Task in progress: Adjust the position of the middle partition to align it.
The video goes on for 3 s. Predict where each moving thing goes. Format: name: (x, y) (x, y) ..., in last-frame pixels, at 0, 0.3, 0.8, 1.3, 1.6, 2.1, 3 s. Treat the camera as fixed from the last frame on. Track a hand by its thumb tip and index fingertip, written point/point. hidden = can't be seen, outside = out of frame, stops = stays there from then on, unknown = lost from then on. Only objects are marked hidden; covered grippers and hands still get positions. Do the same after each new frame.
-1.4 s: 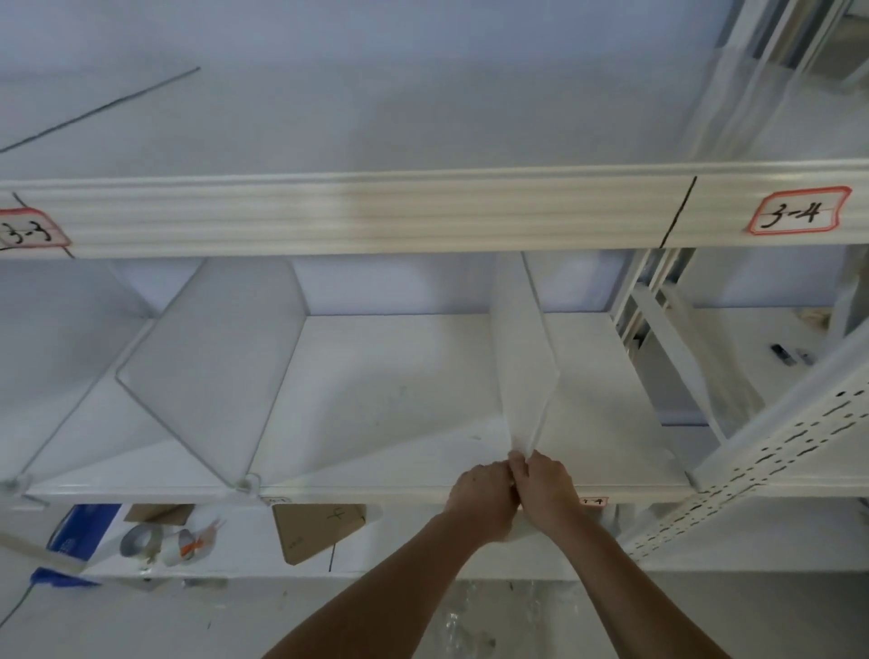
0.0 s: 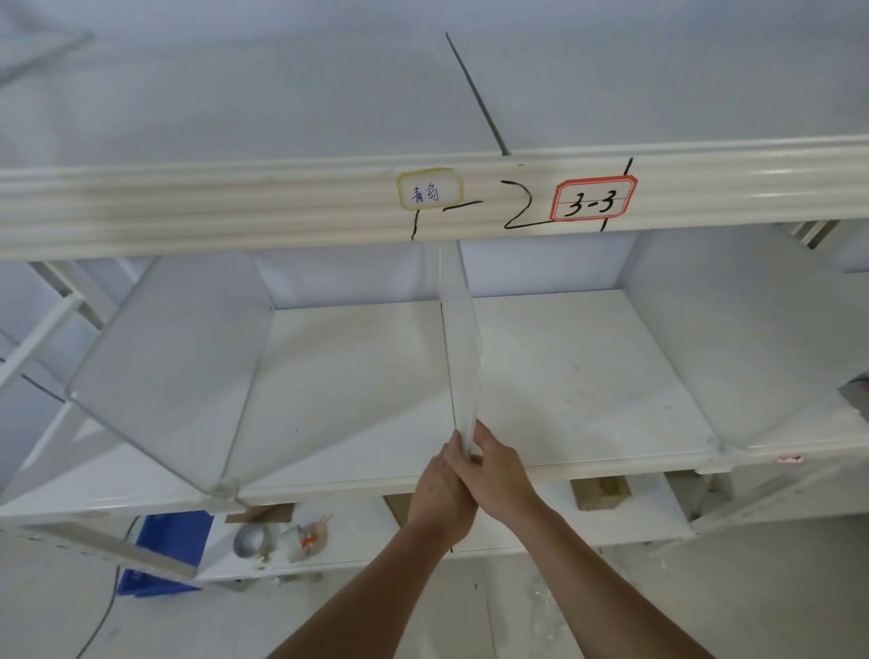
translucent plastic partition: (183, 364) (183, 364) (183, 364) (183, 364) (183, 364) (223, 356) (228, 356)
left hand: (485, 475)/(472, 435) (478, 466)/(463, 425) (455, 476)/(453, 451) (235, 521)/(235, 528) (208, 496)/(197, 474) (207, 495)/(214, 449) (204, 497)/(218, 451)
right hand: (448, 441)/(459, 430) (456, 429)/(458, 438) (456, 466)/(460, 469) (404, 515)/(414, 542) (279, 488)/(291, 468) (153, 473)/(182, 473) (165, 471)/(209, 448)

